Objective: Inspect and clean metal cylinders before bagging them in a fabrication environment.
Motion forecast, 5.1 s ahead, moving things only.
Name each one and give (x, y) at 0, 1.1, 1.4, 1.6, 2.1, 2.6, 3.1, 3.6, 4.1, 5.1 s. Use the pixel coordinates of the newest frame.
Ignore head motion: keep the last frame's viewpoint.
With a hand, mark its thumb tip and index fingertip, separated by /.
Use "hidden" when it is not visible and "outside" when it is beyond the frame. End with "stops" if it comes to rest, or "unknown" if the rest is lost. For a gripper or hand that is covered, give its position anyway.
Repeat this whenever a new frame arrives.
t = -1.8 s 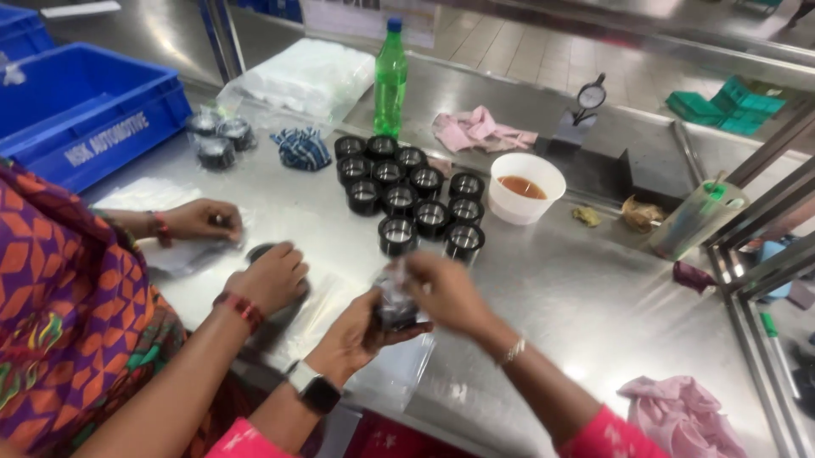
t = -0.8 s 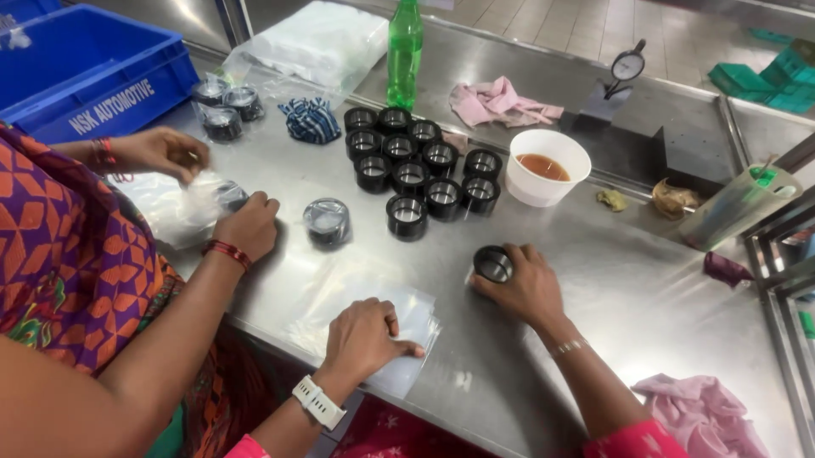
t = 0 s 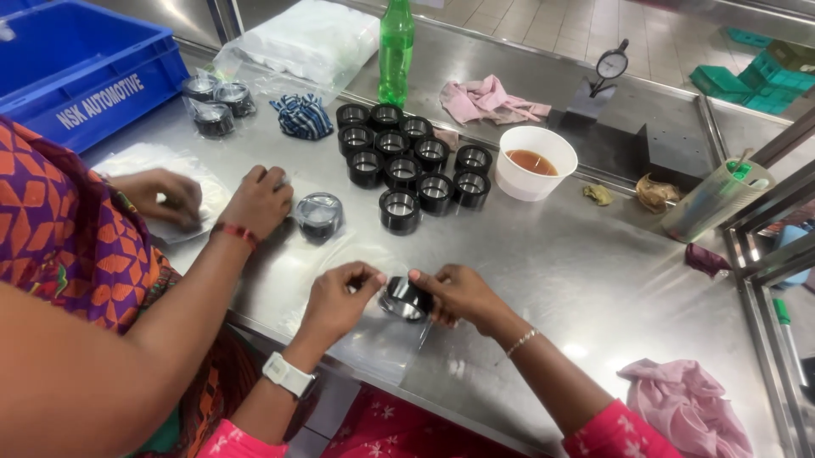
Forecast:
black metal cylinder: (406, 299) (371, 228) (347, 214) (326, 201) (309, 221) stops
black metal cylinder: (471, 188) (471, 188) (462, 182) (464, 180) (494, 289) (411, 304) (403, 261) (381, 243) (367, 222) (346, 211)
black metal cylinder: (434, 192) (434, 192) (434, 192) (434, 192) (434, 192) (434, 192) (434, 192) (434, 192) (423, 190) (414, 305)
left hand: (386, 285)/(385, 287) (372, 228)/(378, 217) (335, 225)/(348, 205) (345, 253)/(351, 216) (395, 317)/(385, 323) (387, 291)/(390, 291) (391, 248)/(391, 211) (387, 234)/(394, 240) (356, 256)/(367, 210) (394, 285)/(393, 284)
right hand: (413, 274)/(428, 297) (415, 239)/(409, 226) (454, 201)/(483, 169) (452, 199)/(481, 169) (481, 310)/(505, 267) (416, 291)/(432, 310) (402, 229)/(400, 221) (408, 261)/(404, 243) (416, 216)/(430, 171) (426, 286)/(441, 313)

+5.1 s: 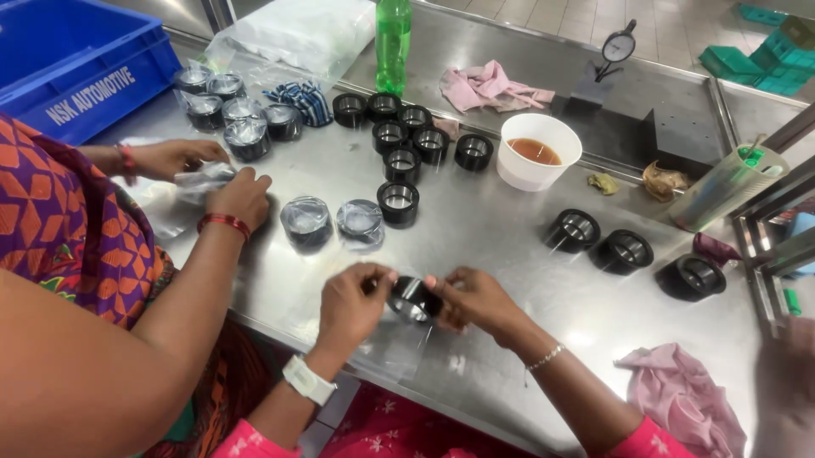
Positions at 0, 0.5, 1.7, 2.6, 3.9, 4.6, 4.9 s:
black metal cylinder: (414, 299) (409, 230) (383, 242) (371, 211) stops
black metal cylinder: (472, 151) (472, 151) (461, 163) (453, 305) (387, 242) (388, 244) (330, 181)
left hand: (393, 279)/(393, 278) (397, 229)/(394, 194) (387, 265)/(397, 223) (402, 313)/(404, 317) (386, 222)/(383, 221) (388, 229)/(406, 231) (354, 190)/(359, 162)
right hand: (426, 280)/(442, 306) (399, 199)/(399, 189) (447, 178)/(465, 139) (467, 268)/(452, 291) (381, 251)/(398, 210) (411, 255)/(394, 231) (418, 194)/(402, 176)

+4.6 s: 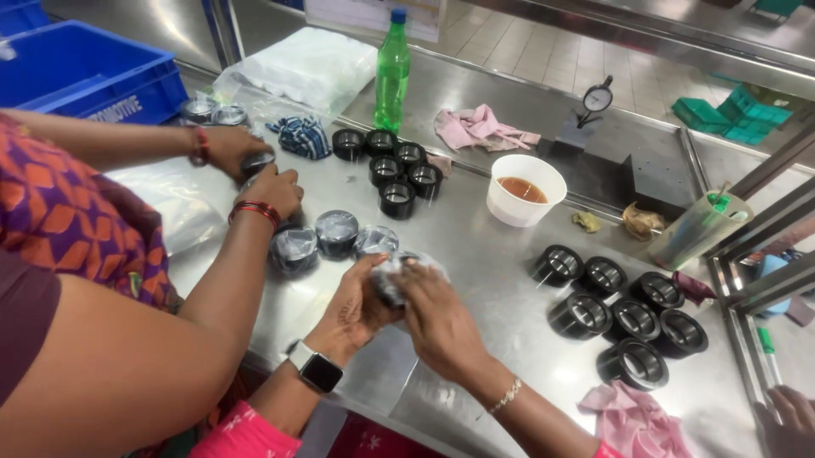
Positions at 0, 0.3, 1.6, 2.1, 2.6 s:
black metal cylinder: (395, 281) (341, 219) (348, 241) stops
black metal cylinder: (397, 198) (397, 198) (406, 360) (372, 271) (378, 296)
left hand: (393, 266)/(409, 268) (362, 228)/(368, 202) (381, 337)/(378, 339) (364, 225)/(367, 221) (369, 274)/(383, 274)
right hand: (416, 292)/(402, 269) (420, 232)/(406, 214) (405, 338)/(413, 359) (368, 257)/(376, 237) (387, 296)/(385, 270)

